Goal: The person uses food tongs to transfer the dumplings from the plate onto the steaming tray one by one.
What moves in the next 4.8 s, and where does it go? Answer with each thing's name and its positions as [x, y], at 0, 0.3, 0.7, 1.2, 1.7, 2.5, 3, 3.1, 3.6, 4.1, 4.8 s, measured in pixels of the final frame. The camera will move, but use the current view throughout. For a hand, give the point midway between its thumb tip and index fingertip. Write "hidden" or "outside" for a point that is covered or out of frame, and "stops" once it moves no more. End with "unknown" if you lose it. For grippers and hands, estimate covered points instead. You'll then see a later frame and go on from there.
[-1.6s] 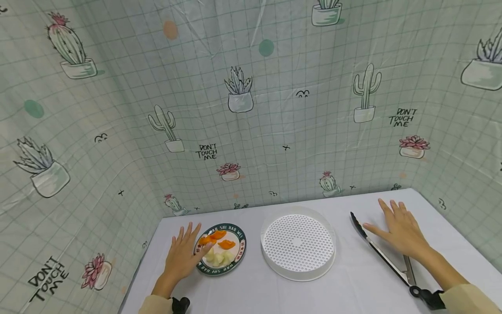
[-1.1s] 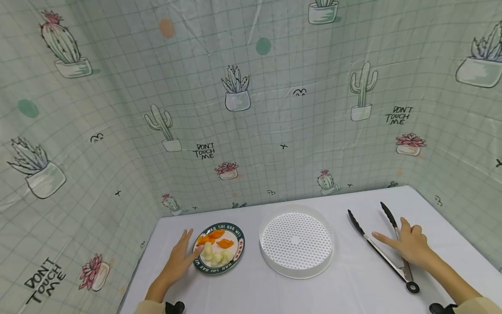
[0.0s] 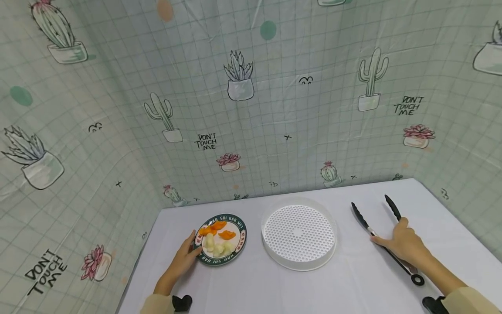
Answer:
black and steel food tongs: [392, 242] [395, 240] [392, 229] [385, 224] [366, 220] [324, 214] [291, 223] [284, 226] [268, 235] [258, 240] [255, 239]
right hand: [386, 231] [389, 226] [387, 213] [375, 207] [356, 202] [315, 200] [280, 212] [274, 216] [255, 225] [247, 231] [244, 233]

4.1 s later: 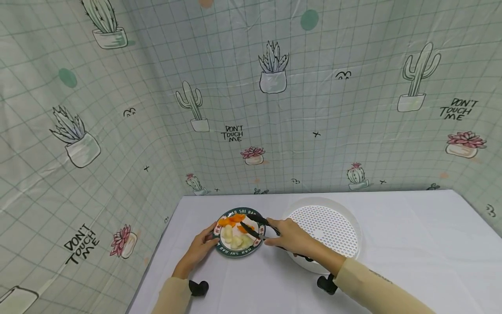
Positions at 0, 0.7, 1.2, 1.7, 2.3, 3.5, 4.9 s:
black and steel food tongs: [279, 238] [275, 236] [276, 235] [278, 236] [280, 232] [331, 230] [339, 229]
orange dumpling: [244, 229] [244, 229] [248, 227] [249, 224] [249, 217] [293, 206] [303, 209]
right hand: [267, 228] [264, 229] [265, 230] [267, 229] [270, 224] [318, 219] [326, 218]

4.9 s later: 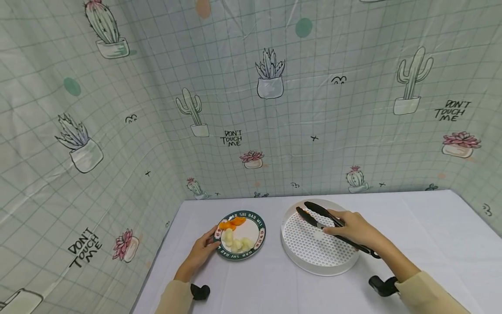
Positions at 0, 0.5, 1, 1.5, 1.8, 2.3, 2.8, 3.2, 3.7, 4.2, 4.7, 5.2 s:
black and steel food tongs: [338, 229] [315, 235] [291, 247] [281, 255] [279, 257] [278, 258] [276, 259] [276, 259] [279, 256] [282, 253] [297, 248] [317, 250]
pale yellow dumpling: [246, 244] [246, 244] [246, 244] [246, 244] [246, 244] [246, 244] [247, 242] [248, 241] [250, 236] [252, 230] [261, 220] [280, 218]
right hand: [325, 219] [302, 224] [278, 237] [269, 245] [267, 248] [267, 249] [265, 250] [265, 249] [267, 245] [270, 240] [285, 234] [303, 234]

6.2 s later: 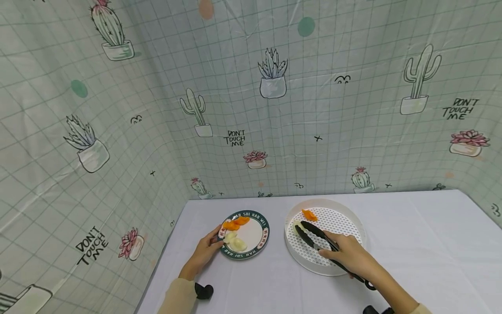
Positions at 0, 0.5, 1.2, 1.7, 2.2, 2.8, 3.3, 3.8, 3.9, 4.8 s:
black and steel food tongs: [333, 253] [334, 253] [316, 248] [291, 252] [278, 259] [269, 259] [267, 259] [269, 256] [272, 255] [319, 251]
pale yellow dumpling: [239, 244] [239, 244] [239, 244] [239, 244] [239, 244] [239, 244] [239, 243] [238, 238] [239, 236] [276, 222]
right hand: [321, 239] [321, 239] [302, 234] [277, 239] [266, 247] [258, 250] [256, 251] [258, 247] [261, 245] [304, 236]

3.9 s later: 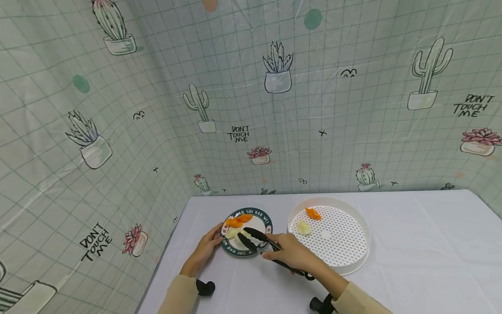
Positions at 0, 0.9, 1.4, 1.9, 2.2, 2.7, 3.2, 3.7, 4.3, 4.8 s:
black and steel food tongs: [276, 252] [323, 249] [351, 244] [368, 241] [370, 239] [366, 236] [364, 237] [362, 229] [325, 228] [297, 238]
pale yellow dumpling: [242, 233] [280, 219] [305, 212] [324, 210] [328, 209] [330, 211] [332, 212] stops
right hand: [265, 242] [309, 234] [336, 229] [353, 227] [355, 226] [353, 224] [352, 224] [348, 215] [312, 215] [283, 228]

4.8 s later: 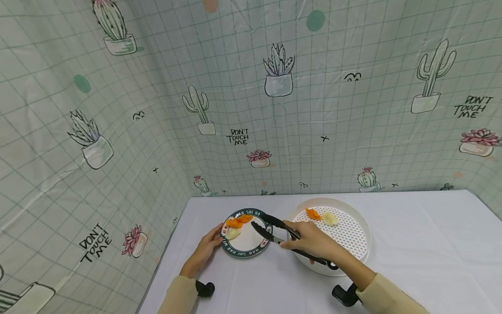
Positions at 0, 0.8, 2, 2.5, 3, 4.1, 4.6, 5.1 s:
black and steel food tongs: [296, 242] [267, 252] [259, 248] [260, 248] [261, 250] [285, 251] [308, 255] [338, 257]
pale yellow dumpling: [233, 233] [233, 233] [233, 233] [233, 233] [235, 233] [251, 227] [269, 225] [296, 223]
right hand: [282, 231] [257, 243] [251, 242] [251, 242] [253, 241] [273, 240] [294, 241] [323, 241]

